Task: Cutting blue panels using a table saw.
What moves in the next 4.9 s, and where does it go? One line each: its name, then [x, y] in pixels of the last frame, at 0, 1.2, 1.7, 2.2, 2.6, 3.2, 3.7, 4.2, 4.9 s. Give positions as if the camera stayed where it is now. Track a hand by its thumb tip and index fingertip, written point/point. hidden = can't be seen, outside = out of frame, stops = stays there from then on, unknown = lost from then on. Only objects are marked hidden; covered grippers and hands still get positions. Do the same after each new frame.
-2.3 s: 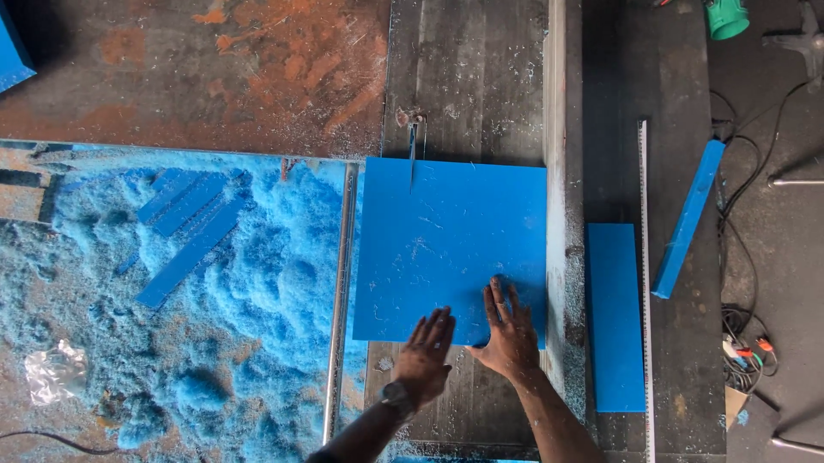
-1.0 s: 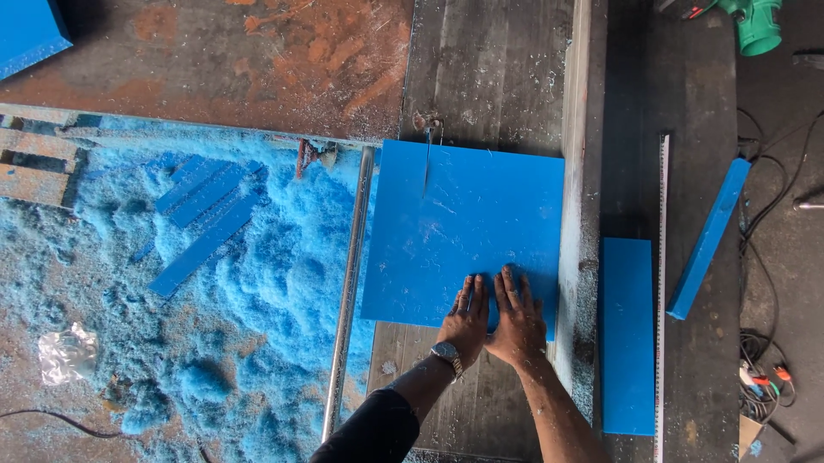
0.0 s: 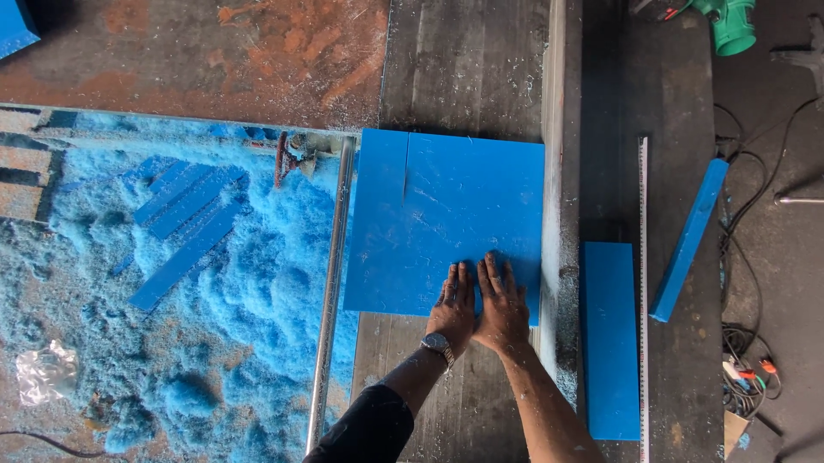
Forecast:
large square blue panel: [447, 226] [446, 214] [446, 211] [442, 207] [442, 206] [443, 202] [440, 201] [440, 204] [435, 228]
left hand: [461, 308]/[467, 270] [465, 294]/[467, 256] [466, 289]/[467, 251] [464, 284]/[465, 248] [460, 285]/[464, 247] [458, 284]/[466, 244] [462, 280]/[464, 244] [343, 267]/[332, 264] [340, 288]/[337, 284]
right hand: [460, 324]/[483, 260] [460, 312]/[483, 248] [460, 305]/[482, 244] [460, 300]/[480, 241] [457, 300]/[478, 240] [455, 297]/[477, 237] [453, 296]/[475, 236] [454, 297]/[474, 238] [444, 323]/[466, 265]

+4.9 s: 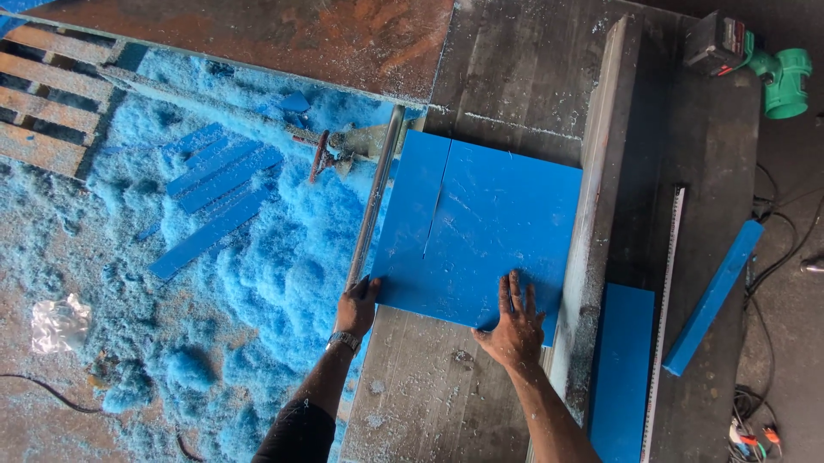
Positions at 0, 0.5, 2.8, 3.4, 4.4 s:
large square blue panel: [478, 237] [470, 284] hidden [439, 384] [446, 327]
rusty metal sliding table: [264, 32] [264, 32] [287, 21] [276, 51] [256, 75]
left hand: [377, 280]/[372, 276] [367, 329]/[367, 322] [259, 67]/[274, 72] [235, 120]/[251, 124] [222, 159]/[237, 164]
right hand: [472, 332]/[504, 278] [467, 382]/[498, 325] unknown

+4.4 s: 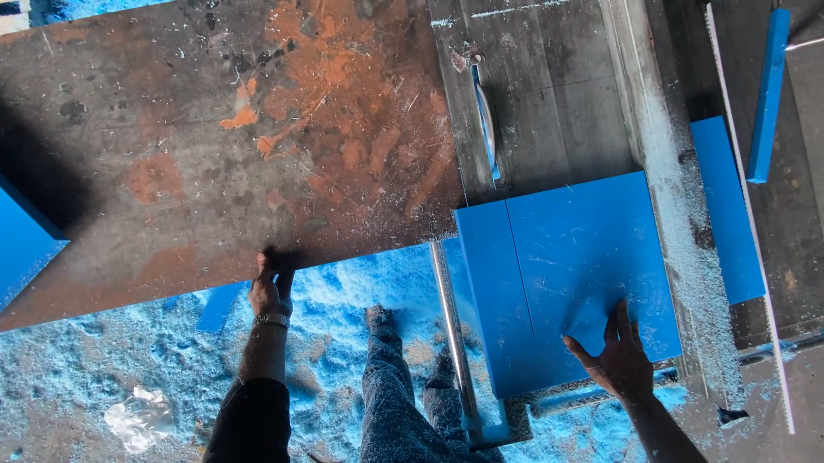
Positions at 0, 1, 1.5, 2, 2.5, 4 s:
large square blue panel: [566, 282] [580, 270] [601, 264] [606, 273] [603, 273] [589, 252]
rusty metal sliding table: [219, 148] [305, 217] stops
left hand: [262, 257]/[273, 248] [405, 339]/[388, 331] [524, 301]/[500, 288] [532, 305]/[508, 298] [624, 350]/[624, 310] [628, 331]/[615, 284]
right hand: [568, 344]/[615, 312] [587, 332]/[628, 290] [636, 366]/[647, 307] [642, 365]/[640, 298] [643, 371]/[639, 298] [639, 352]/[640, 276]

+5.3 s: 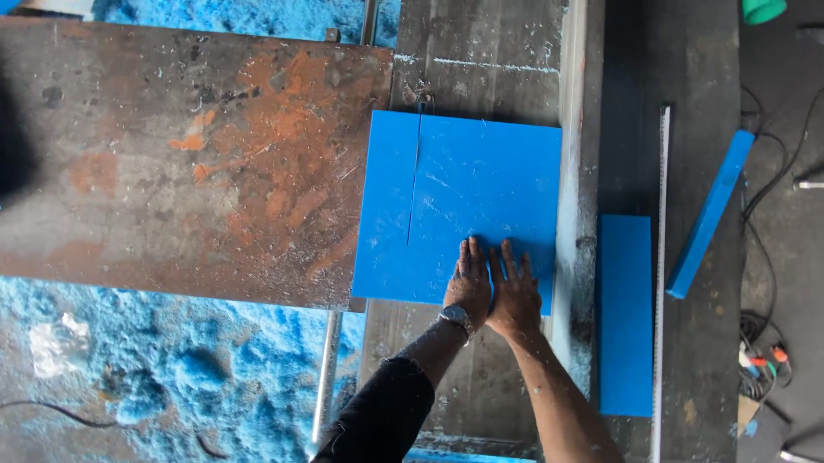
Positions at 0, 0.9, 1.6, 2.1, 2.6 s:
large square blue panel: [460, 211] [463, 181] [464, 169] [466, 167] [460, 162]
left hand: [482, 284]/[484, 248] [487, 253]/[488, 218] [485, 248]/[488, 211] [485, 247]/[491, 205] [480, 242]/[487, 198]
right hand: [470, 303]/[495, 247] [480, 276]/[500, 218] [483, 269]/[501, 210] [483, 267]/[505, 206] [482, 263]/[506, 200]

